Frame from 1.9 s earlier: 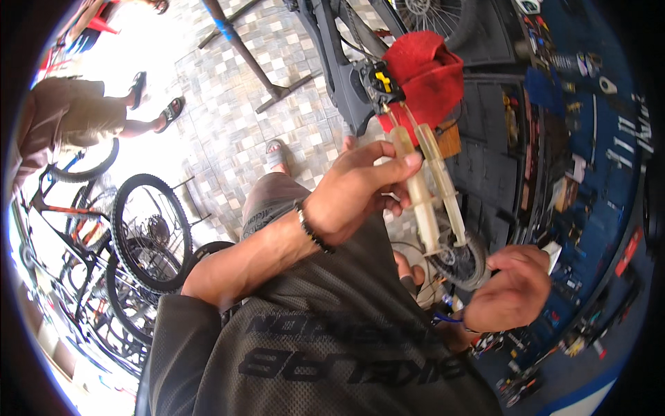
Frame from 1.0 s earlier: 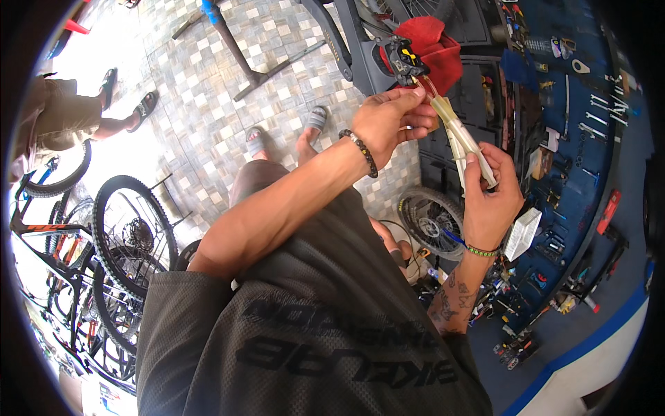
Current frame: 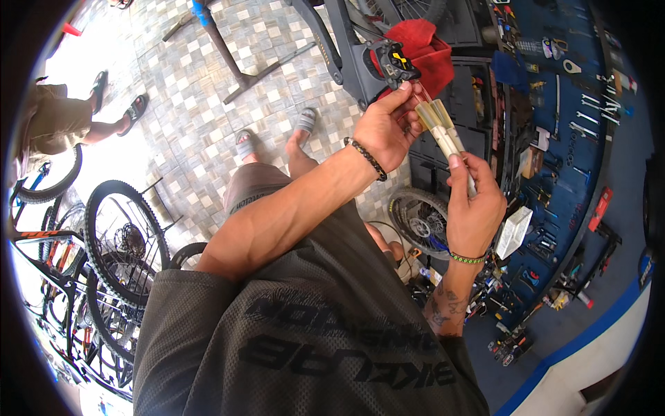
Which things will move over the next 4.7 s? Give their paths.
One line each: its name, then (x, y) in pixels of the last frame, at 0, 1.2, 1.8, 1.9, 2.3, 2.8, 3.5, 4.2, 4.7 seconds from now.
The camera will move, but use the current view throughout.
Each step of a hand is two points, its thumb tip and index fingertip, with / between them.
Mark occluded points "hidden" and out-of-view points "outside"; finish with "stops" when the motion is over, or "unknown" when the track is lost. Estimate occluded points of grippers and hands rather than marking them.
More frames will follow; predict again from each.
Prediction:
plastic syringe with amber fluid: (442, 139) (429, 153) (452, 151) (453, 151) (465, 145) (440, 148) (428, 152) (426, 155) (458, 139)
plastic syringe with pale fluid: (453, 135) (462, 139) (462, 139) (462, 139) (462, 139) (472, 133) (471, 132) (474, 126) (476, 127)
right hand: (455, 157)/(463, 160) (494, 160)/(480, 153) (446, 180)/(434, 162) (447, 180)/(436, 155) (457, 169)/(466, 140) (499, 180)/(482, 142) (493, 169)/(477, 143) (506, 170)/(496, 145) (507, 167)/(504, 150)

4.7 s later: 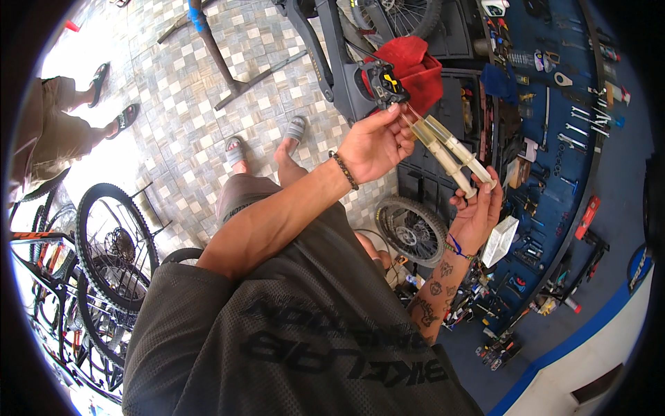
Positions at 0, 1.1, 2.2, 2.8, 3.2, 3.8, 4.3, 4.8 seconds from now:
plastic syringe with amber fluid: (444, 159) (422, 173) (436, 169) (439, 163) (442, 162) (443, 169) (448, 162) (451, 168)
plastic syringe with pale fluid: (461, 152) (462, 150) (460, 153) (459, 154) (460, 157) (458, 158) (455, 164) (449, 170)
left hand: (393, 105)/(404, 106) (391, 106)/(400, 110) (387, 108)/(398, 108) (382, 109)/(396, 109) (383, 108)/(394, 109) (383, 111)/(394, 113) (331, 136)/(348, 144) (250, 77)/(269, 74)
right hand: (491, 186)/(489, 169) (492, 185)/(488, 167) (485, 190)/(483, 172) (477, 188)/(477, 171) (476, 190)/(474, 173) (472, 190)/(469, 174) (442, 193)/(455, 173) (421, 189)/(438, 165)

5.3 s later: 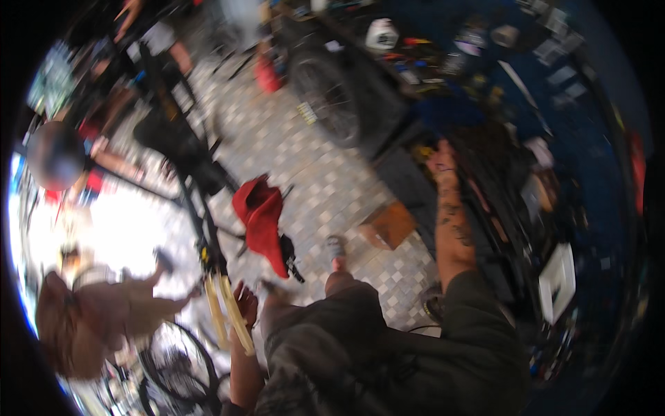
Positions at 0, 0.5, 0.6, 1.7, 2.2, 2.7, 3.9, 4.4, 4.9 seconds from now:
blue cloth: (449, 113) (447, 115) (445, 116) (302, 274) (266, 305) (257, 301) (209, 279) (209, 283) (265, 299)
left hand: (233, 288)/(239, 283) (286, 313)/(289, 310) (298, 311)/(301, 310) (320, 284)/(309, 282) (281, 303)/(273, 300) (257, 289)/(244, 282) (235, 264)/(230, 271) (232, 266)/(231, 278) (254, 300)/(245, 295)
right hand: (439, 141)/(433, 144) (449, 119)/(445, 125) (455, 109)/(454, 116) (318, 257)/(319, 253) (273, 284)/(271, 278) (248, 264)/(249, 264) (219, 259)/(211, 249) (218, 259)/(212, 253) (237, 241)/(236, 234)

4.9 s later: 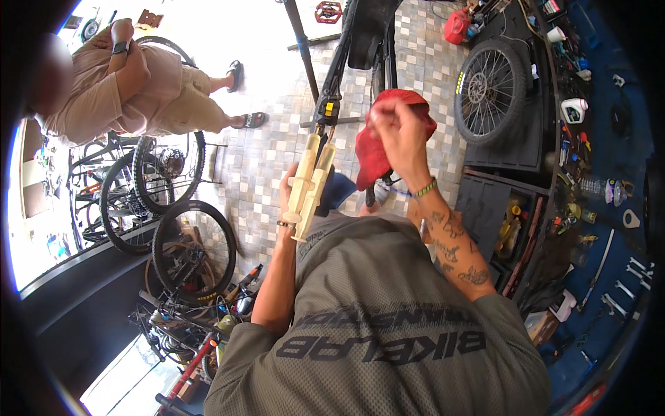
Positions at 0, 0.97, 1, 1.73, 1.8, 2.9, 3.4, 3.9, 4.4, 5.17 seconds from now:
plastic syringe with amber fluid: (303, 175) (303, 175) (303, 175) (303, 175) (303, 175) (314, 171) (317, 170) (309, 161) (310, 166) (310, 175)
blue cloth: (336, 190) (307, 148) (307, 146) (318, 144) (320, 146) (315, 168) (306, 175) (302, 175) (306, 175) (289, 190)
left hand: (312, 178)/(307, 165) (315, 131)/(318, 137) (313, 127)/(316, 133) (321, 120)/(321, 128) (323, 125)/(323, 132) (325, 128)/(337, 142) (318, 135)/(329, 144) (320, 130)/(331, 136) (321, 133)/(333, 137) (296, 154)/(307, 141)
right hand: (362, 122)/(365, 116) (355, 144)/(347, 140) (356, 142)/(347, 138) (362, 134)/(355, 135) (366, 134)/(360, 134) (357, 132)/(348, 140) (353, 135)/(340, 139) (350, 134)/(335, 137) (349, 137)/(337, 139) (320, 170)/(318, 167)

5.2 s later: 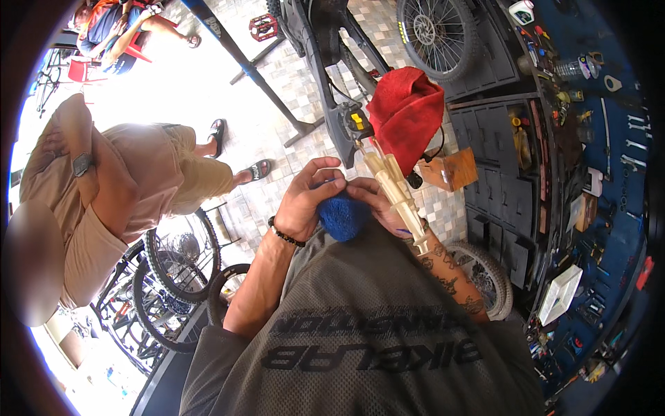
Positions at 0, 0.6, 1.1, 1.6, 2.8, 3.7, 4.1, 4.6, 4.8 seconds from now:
blue cloth: (342, 215) (356, 143) (374, 135) (302, 163) (508, 155) (351, 71) (340, 75) (354, 69) (354, 69)
left hand: (338, 181)/(335, 162) (351, 158)/(356, 143) (349, 154)/(364, 141) (307, 153)/(300, 157) (520, 151)/(499, 127) (334, 206)/(333, 199) (304, 242)/(299, 231) (404, 196)/(397, 191) (418, 183)/(411, 178)
right hand: (357, 181)/(350, 179) (394, 169)/(390, 159) (398, 184)/(393, 172) unknown

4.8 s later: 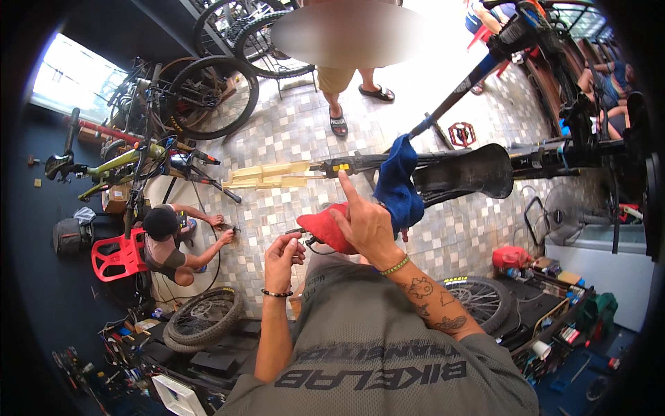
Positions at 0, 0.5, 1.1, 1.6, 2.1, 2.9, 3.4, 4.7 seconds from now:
blue cloth: (398, 187) (398, 187) (398, 187) (411, 197) (426, 224) (547, 51) (570, 92) (570, 92)
left hand: (293, 239)/(299, 235) (301, 238)/(305, 233) (296, 217)/(302, 217) (408, 214)/(411, 198) (446, 272)/(455, 227) unknown
right hand: (335, 215)/(344, 171) (336, 214)/(349, 172) (355, 221)/(357, 195) (424, 215)/(431, 205) (471, 182)/(442, 197) (416, 275)/(416, 254) (454, 270)/(456, 259) (593, 230)/(590, 225)

